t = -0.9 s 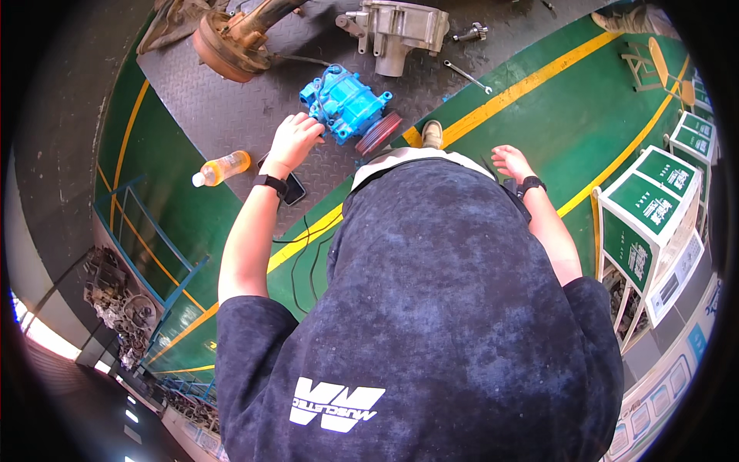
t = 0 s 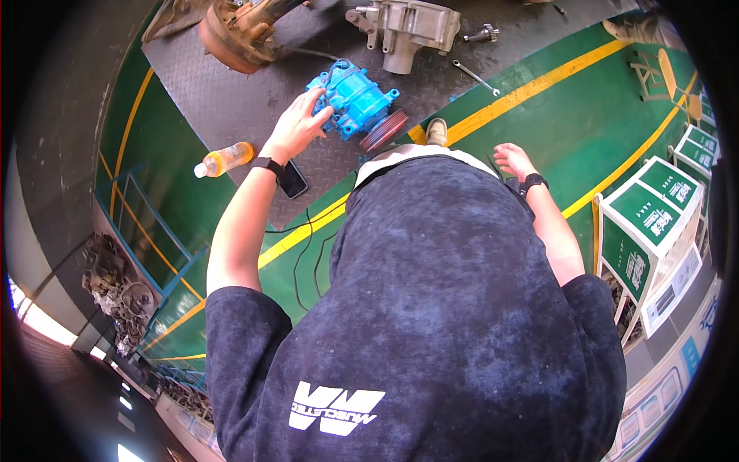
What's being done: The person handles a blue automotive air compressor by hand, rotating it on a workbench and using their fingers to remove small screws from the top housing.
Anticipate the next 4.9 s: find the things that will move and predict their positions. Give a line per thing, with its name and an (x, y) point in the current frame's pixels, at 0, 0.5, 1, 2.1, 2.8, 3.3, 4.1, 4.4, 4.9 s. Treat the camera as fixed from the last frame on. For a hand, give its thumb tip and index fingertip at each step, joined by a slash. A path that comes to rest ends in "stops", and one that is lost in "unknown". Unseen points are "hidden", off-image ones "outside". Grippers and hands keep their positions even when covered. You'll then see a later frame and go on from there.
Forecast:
left hand: (323, 128)/(333, 104) (322, 134)/(332, 103) (322, 135)/(324, 99) (331, 63)/(324, 65) (341, 61)/(334, 62) (339, 62)/(335, 61) (345, 59)/(345, 63) (339, 59)/(342, 64) (343, 59)/(343, 55)
right hand: (498, 143)/(494, 146) (496, 143)/(493, 145) (499, 146)/(495, 147) (501, 168)/(497, 169) (497, 161)/(493, 162) stops

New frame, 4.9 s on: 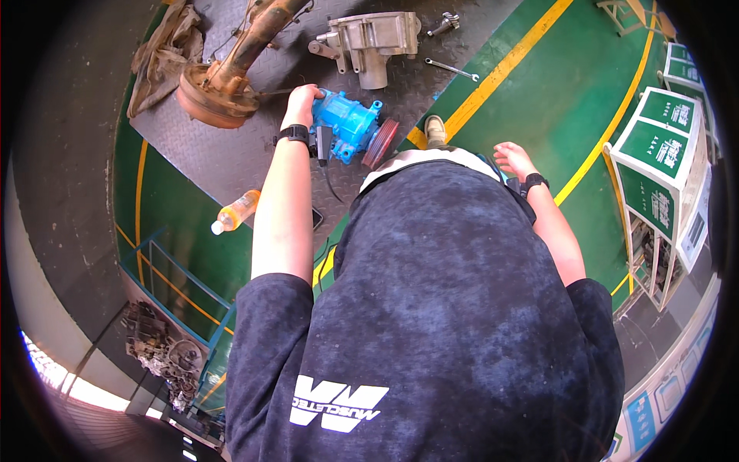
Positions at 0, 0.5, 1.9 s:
left hand: (321, 88)/(321, 84) (319, 86)/(321, 86) (303, 95)/(309, 102)

